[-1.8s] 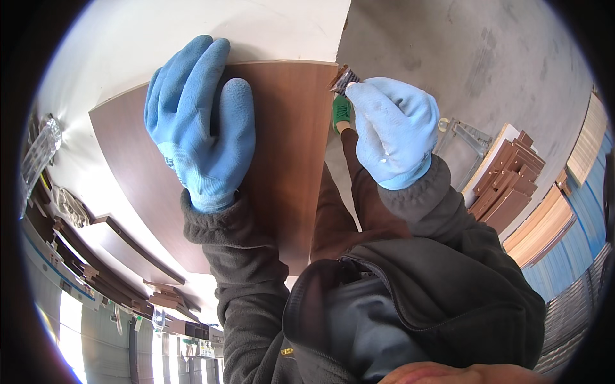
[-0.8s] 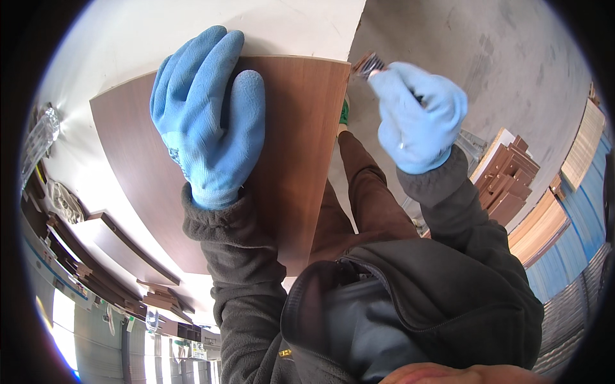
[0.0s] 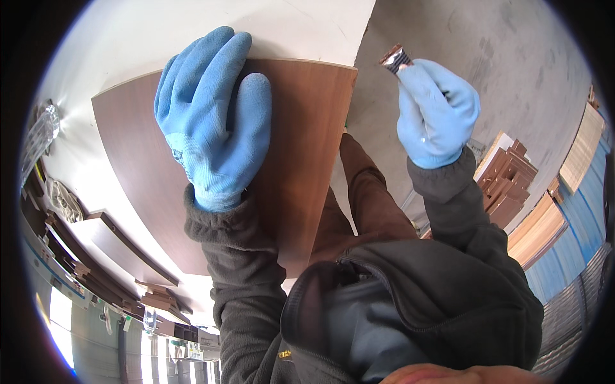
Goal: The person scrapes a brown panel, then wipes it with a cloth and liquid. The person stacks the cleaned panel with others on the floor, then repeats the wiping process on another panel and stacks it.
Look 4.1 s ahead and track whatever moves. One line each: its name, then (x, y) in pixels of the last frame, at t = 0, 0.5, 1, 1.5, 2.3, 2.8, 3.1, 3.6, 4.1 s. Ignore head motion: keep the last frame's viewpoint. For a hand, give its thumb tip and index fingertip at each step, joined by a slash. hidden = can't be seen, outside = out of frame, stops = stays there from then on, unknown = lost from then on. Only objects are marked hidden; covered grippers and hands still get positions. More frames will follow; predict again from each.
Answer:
small metal scraper blade: (395, 60) (386, 60) (369, 73) (366, 79) (363, 83) (419, 129) (446, 151) (459, 141) (451, 136)
left hand: (251, 75)/(246, 40) (252, 76)/(245, 42) (252, 74)/(249, 40) (253, 75)/(245, 42) (249, 68)/(247, 42) (244, 61)/(235, 37) (356, 122)/(256, 60) (358, 131)/(396, 98) (343, 80)/(285, 19)
right hand: (398, 88)/(389, 63) (404, 85)/(389, 66) (403, 100)/(377, 76) (405, 107)/(379, 85) (402, 112)/(380, 90) (430, 137)/(418, 123) (451, 157)/(446, 144) (460, 149)/(457, 131) (456, 144)/(451, 125)

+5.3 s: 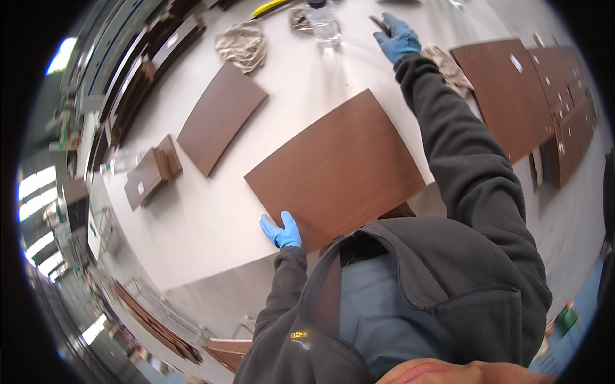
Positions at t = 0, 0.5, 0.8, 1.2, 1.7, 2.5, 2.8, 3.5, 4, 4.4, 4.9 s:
plain brown wooden panel: (333, 173) (333, 173) (333, 173) (333, 173) (333, 173) (331, 177) (357, 168) (425, 143) (425, 137) (424, 133) (436, 136)
small metal scraper blade: (381, 25) (371, 7) (367, 0) stops
beige wiping cloth: (447, 69) (447, 69) (427, 59) (327, 147) (337, 65) (370, 35) stops
left hand: (285, 212)/(262, 215) (278, 214)/(264, 221) (264, 218)/(261, 216) (309, 154)/(336, 133) (303, 192)/(292, 179) (272, 194)/(258, 202) (280, 166)/(274, 171) (398, 63)/(379, 61) (405, 57)/(390, 55) (407, 56)/(391, 54) (417, 52)/(401, 50)
right hand: (376, 39)/(384, 23) (424, 93)/(432, 68) (419, 76)/(418, 58) (315, 169)/(307, 152) (355, 75)/(362, 54) (395, 169)/(406, 159) (433, 171)/(440, 168) (455, 200)/(452, 199) (450, 192)/(447, 192) (449, 190)/(446, 192) (460, 198)/(460, 199)

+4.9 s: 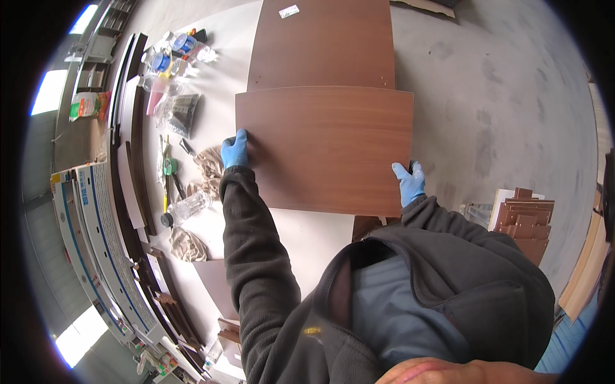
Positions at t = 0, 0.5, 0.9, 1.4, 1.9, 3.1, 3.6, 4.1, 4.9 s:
plain brown wooden panel: (327, 149) (339, 58) (342, 28) (338, 25) (365, 17) hidden hidden hidden hidden
brown panel with white label and drilled holes: (323, 44) (323, 44) (323, 44) outside outside hidden hidden hidden hidden
left hand: (242, 129)/(239, 137) (248, 73)/(242, 84) (245, 68)/(229, 77) (256, 62)/(242, 85) (265, 69)/(248, 89) outside unknown
right hand: (395, 163)/(397, 161) (395, 83)/(399, 83) (387, 68)/(389, 68) (380, 53)/(380, 62) (397, 34)/(397, 42) (538, 18)/(534, 18) unknown

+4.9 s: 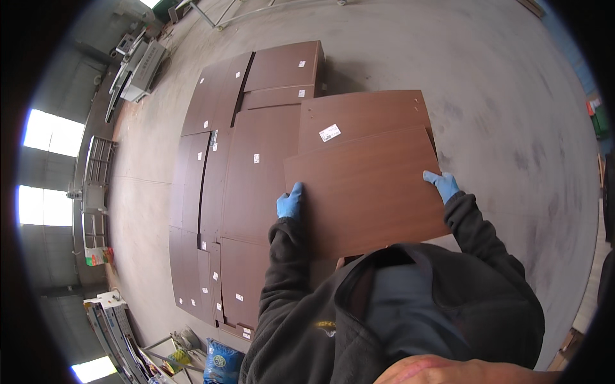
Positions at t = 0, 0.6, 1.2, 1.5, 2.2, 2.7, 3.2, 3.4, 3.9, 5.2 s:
plain brown wooden panel: (365, 195) (341, 74) (327, 37) (318, 33) (307, 46) (310, 58) (313, 64) (311, 63) (309, 63) (299, 58)
brown panel with white label and drilled holes: (365, 125) (328, 45) (306, 37) (299, 40) (287, 57) (285, 63) (284, 62) (282, 58) (299, 64) (299, 64)
left hand: (298, 183)/(299, 199) (289, 88)/(290, 103) (293, 65)/(299, 75) (295, 66)/(301, 76) (297, 71)/(301, 76) (303, 76)/(309, 80) (302, 74)/(305, 80) (297, 76)/(299, 82) (286, 76)/(290, 81) (291, 72)/(290, 74)
right hand: (425, 171)/(426, 174) (377, 50)/(382, 57) (341, 20)/(352, 23) (332, 21)/(341, 24) (307, 35)/(311, 38) stops

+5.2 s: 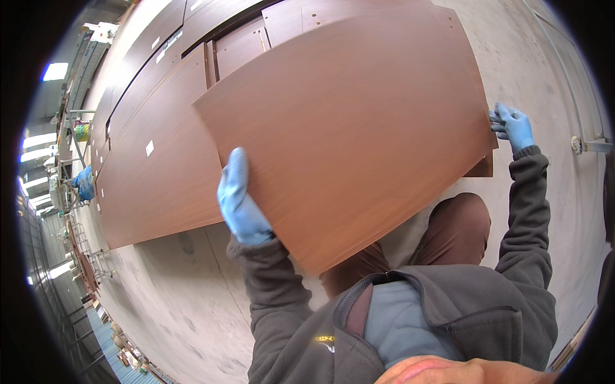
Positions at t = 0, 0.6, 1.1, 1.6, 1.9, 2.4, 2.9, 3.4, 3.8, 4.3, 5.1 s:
plain brown wooden panel: (351, 134) (178, 141) (185, 163) (193, 160) (198, 156) stops
brown panel with white label and drilled holes: (375, 8) (375, 8) (375, 8) (390, 93) (392, 88) (385, 106) (364, 126) (370, 106) (382, 93) (385, 92) (395, 96)
left hand: (235, 157)/(248, 143) (155, 235)/(161, 214) (174, 234)/(179, 219) (186, 229)/(192, 219) (194, 236)/(208, 242) (332, 181)/(343, 170) (303, 169)/(302, 147) (291, 115)/(295, 103) (292, 101)/(280, 116) (290, 97)/(279, 116) (327, 186)/(289, 148)
right hand: (496, 103)/(491, 110) (506, 98)/(511, 93) (487, 141)/(502, 143) (487, 140)/(493, 139) (487, 146)/(496, 144) (458, 193)/(451, 198) (409, 232)/(397, 214) (358, 220)/(353, 227) (483, 107)/(497, 97) (479, 115)/(486, 110) (484, 118)/(485, 113)

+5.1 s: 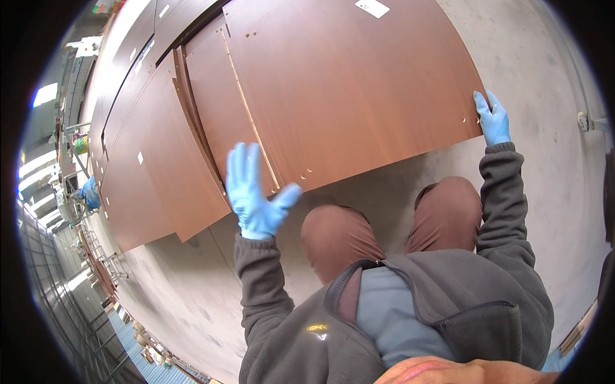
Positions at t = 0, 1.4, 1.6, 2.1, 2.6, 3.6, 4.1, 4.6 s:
brown panel with white label and drilled holes: (351, 82) (345, 71) (345, 69) (334, 66) (330, 67) (332, 70) (332, 71) (340, 69)
left hand: (295, 183)/(252, 150) (305, 181)/(276, 152) (304, 182)/(274, 151) (296, 182)/(266, 152) stops
right hand: (475, 93)/(477, 87) (483, 119)/(481, 107) (488, 121)/(481, 107) (473, 135)/(481, 108) (473, 129)/(480, 108) (470, 137)/(478, 110) (469, 137)/(477, 110) (483, 121)/(484, 106)

